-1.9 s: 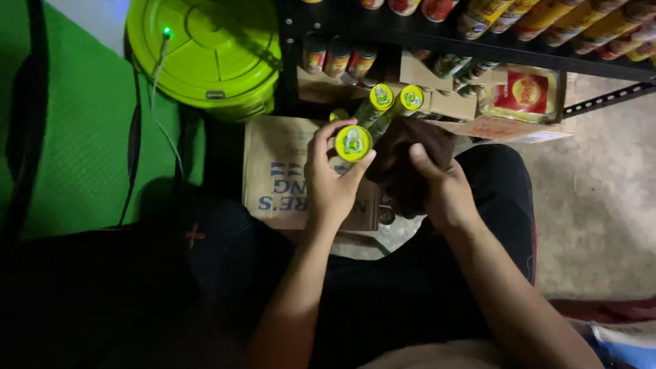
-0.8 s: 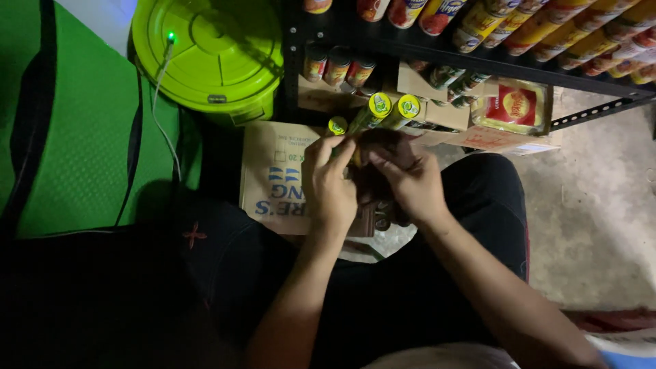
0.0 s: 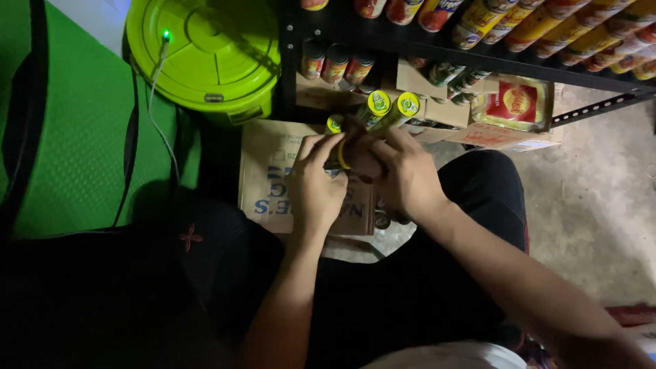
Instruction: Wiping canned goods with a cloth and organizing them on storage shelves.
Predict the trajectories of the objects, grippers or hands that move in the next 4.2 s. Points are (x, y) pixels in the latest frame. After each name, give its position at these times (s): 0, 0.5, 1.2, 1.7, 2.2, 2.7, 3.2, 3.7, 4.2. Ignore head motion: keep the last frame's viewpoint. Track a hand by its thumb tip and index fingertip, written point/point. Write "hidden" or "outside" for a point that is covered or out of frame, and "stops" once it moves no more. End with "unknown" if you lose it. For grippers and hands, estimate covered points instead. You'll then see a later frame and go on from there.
dark brown cloth: (366, 156) (375, 176) (387, 170) (397, 183) (409, 192) (476, 164) outside outside outside
green and yellow Mega sardine can: (338, 155) (329, 144) (339, 152) (347, 164) (380, 177) (455, 139) hidden outside outside
left hand: (337, 172)/(340, 133) (339, 152)/(326, 122) (315, 149)/(330, 136) (323, 148)/(346, 133) (359, 170)/(362, 146) (428, 162)/(411, 127) unknown
right hand: (369, 172)/(366, 143) (394, 147)/(373, 150) (403, 150)/(387, 154) (385, 174)/(385, 150) (390, 180)/(388, 188) (447, 169)/(460, 139) outside outside outside

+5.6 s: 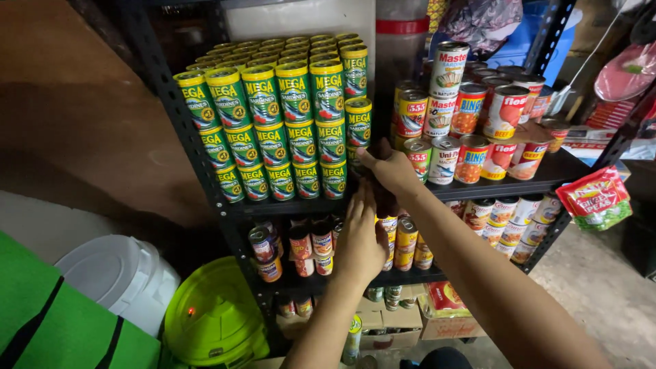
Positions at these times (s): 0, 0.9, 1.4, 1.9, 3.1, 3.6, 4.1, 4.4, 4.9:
dark brown cloth: (381, 179) (352, 327) outside outside outside (294, 365) outside outside outside
left hand: (378, 228)/(367, 180) (342, 315)/(339, 297) outside/(311, 368) outside (282, 362)/(277, 345) (255, 366)/(251, 344) (264, 366)/(259, 345) outside/(322, 364) outside/(306, 358)
right hand: (360, 151)/(376, 147) (353, 291)/(357, 285) (353, 364)/(340, 357) outside outside outside outside/(316, 367) (334, 354)/(318, 365) (343, 356)/(332, 362)

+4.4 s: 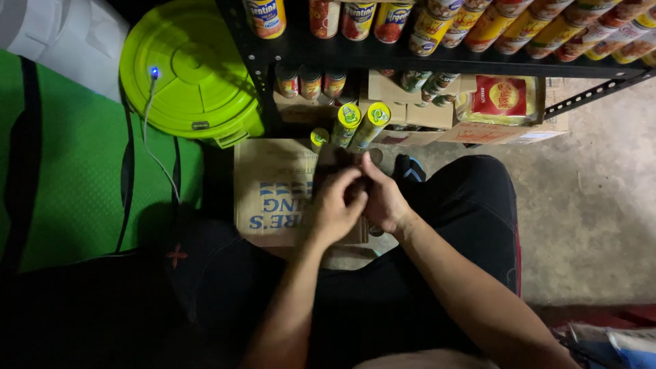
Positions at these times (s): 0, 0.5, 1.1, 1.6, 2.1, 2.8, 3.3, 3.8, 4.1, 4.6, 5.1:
dark brown cloth: (343, 169) (356, 181) (365, 184) (365, 185) (363, 173) (340, 170) (339, 168) (338, 167) (326, 191) (328, 192) (325, 198)
green and yellow Mega sardine can: (319, 140) (319, 140) (318, 146) (317, 149) (330, 176) (334, 182) (338, 184) (336, 179) (335, 171) stops
left hand: (359, 188)/(353, 165) (325, 174)/(330, 156) (320, 157)/(308, 121) (316, 148)/(311, 127) (336, 174)/(332, 150) (310, 171)/(332, 163) (308, 168)/(337, 160) (314, 168)/(336, 160) (308, 168)/(337, 158) stops
right hand: (370, 156)/(343, 164) (373, 160)/(356, 164) (371, 171)/(369, 163) (370, 172)/(365, 167) (371, 159)/(362, 158) (333, 194)/(329, 162) (333, 191)/(327, 155) (329, 190)/(319, 158) (332, 216)/(321, 178) (328, 215)/(317, 180) (327, 222)/(315, 185)

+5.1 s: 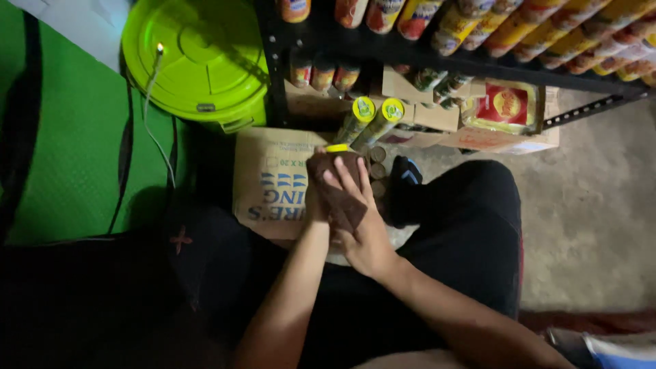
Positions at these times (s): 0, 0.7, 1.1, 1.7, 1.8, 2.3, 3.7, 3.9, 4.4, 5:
dark brown cloth: (340, 187) (353, 165) (348, 181) (344, 181) (355, 179) (369, 176) (376, 174) (384, 170) (388, 176) (382, 178)
green and yellow Mega sardine can: (334, 168) (337, 180) (330, 176) (322, 171) (320, 170) (326, 156) (315, 151) (318, 149) (333, 154) (334, 166)
left hand: (317, 157)/(340, 154) (315, 159)/(340, 157) (317, 160)/(341, 154) (313, 159)/(340, 151) (298, 153)/(329, 146) (318, 150)/(331, 150) (311, 151)/(316, 146) (333, 155)/(312, 130) (337, 173)/(334, 133) (333, 181)/(338, 143)
right hand: (340, 211)/(332, 173) (349, 195)/(340, 155) (347, 202)/(333, 165) (337, 197)/(337, 160) (347, 190)/(349, 163) (356, 172)/(360, 157) (378, 175)/(366, 170) (384, 158)/(375, 147) (375, 168)/(378, 150) (381, 191)/(369, 169)

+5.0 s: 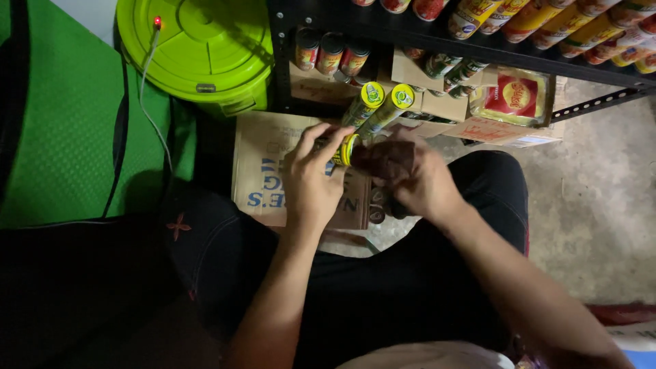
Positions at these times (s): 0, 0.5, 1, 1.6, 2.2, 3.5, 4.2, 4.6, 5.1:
dark brown cloth: (390, 164) (378, 158) (382, 150) (406, 162) (392, 169) outside hidden hidden hidden
green and yellow Mega sardine can: (340, 150) (345, 161) (344, 158) (343, 143) (357, 151) outside hidden hidden hidden
left hand: (338, 165)/(346, 125) (355, 176)/(349, 142) (339, 166)/(353, 132) (361, 154)/(341, 118) (339, 146)/(335, 135) (607, 13)/outside unknown
right hand: (388, 178)/(377, 154) (385, 164)/(364, 133) (363, 152)/(361, 133) (399, 139)/(384, 145) (372, 155)/(368, 148) (637, 13)/outside unknown

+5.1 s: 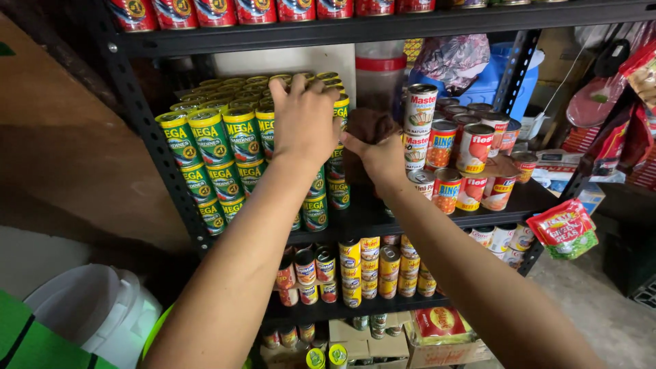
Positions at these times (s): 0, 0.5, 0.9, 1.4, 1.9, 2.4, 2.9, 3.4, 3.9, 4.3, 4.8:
dark brown cloth: (369, 135) (393, 204) (366, 350) outside outside outside outside outside outside outside outside
green and yellow Mega sardine can: (339, 119) (332, 132) hidden hidden hidden hidden hidden hidden hidden hidden hidden
green and yellow Mega sardine can: (315, 360) (315, 360) (315, 360) (307, 359) (288, 356) outside hidden hidden hidden outside outside
left hand: (334, 124)/(334, 102) (312, 171)/(315, 163) (282, 341)/(283, 337) outside/(290, 355) (298, 361)/(277, 345) outside outside outside outside outside outside
right hand: (342, 137)/(353, 122) (369, 200)/(379, 185) (358, 337)/(359, 331) (357, 351)/(358, 351) (339, 368)/(339, 363) outside outside outside outside outside outside

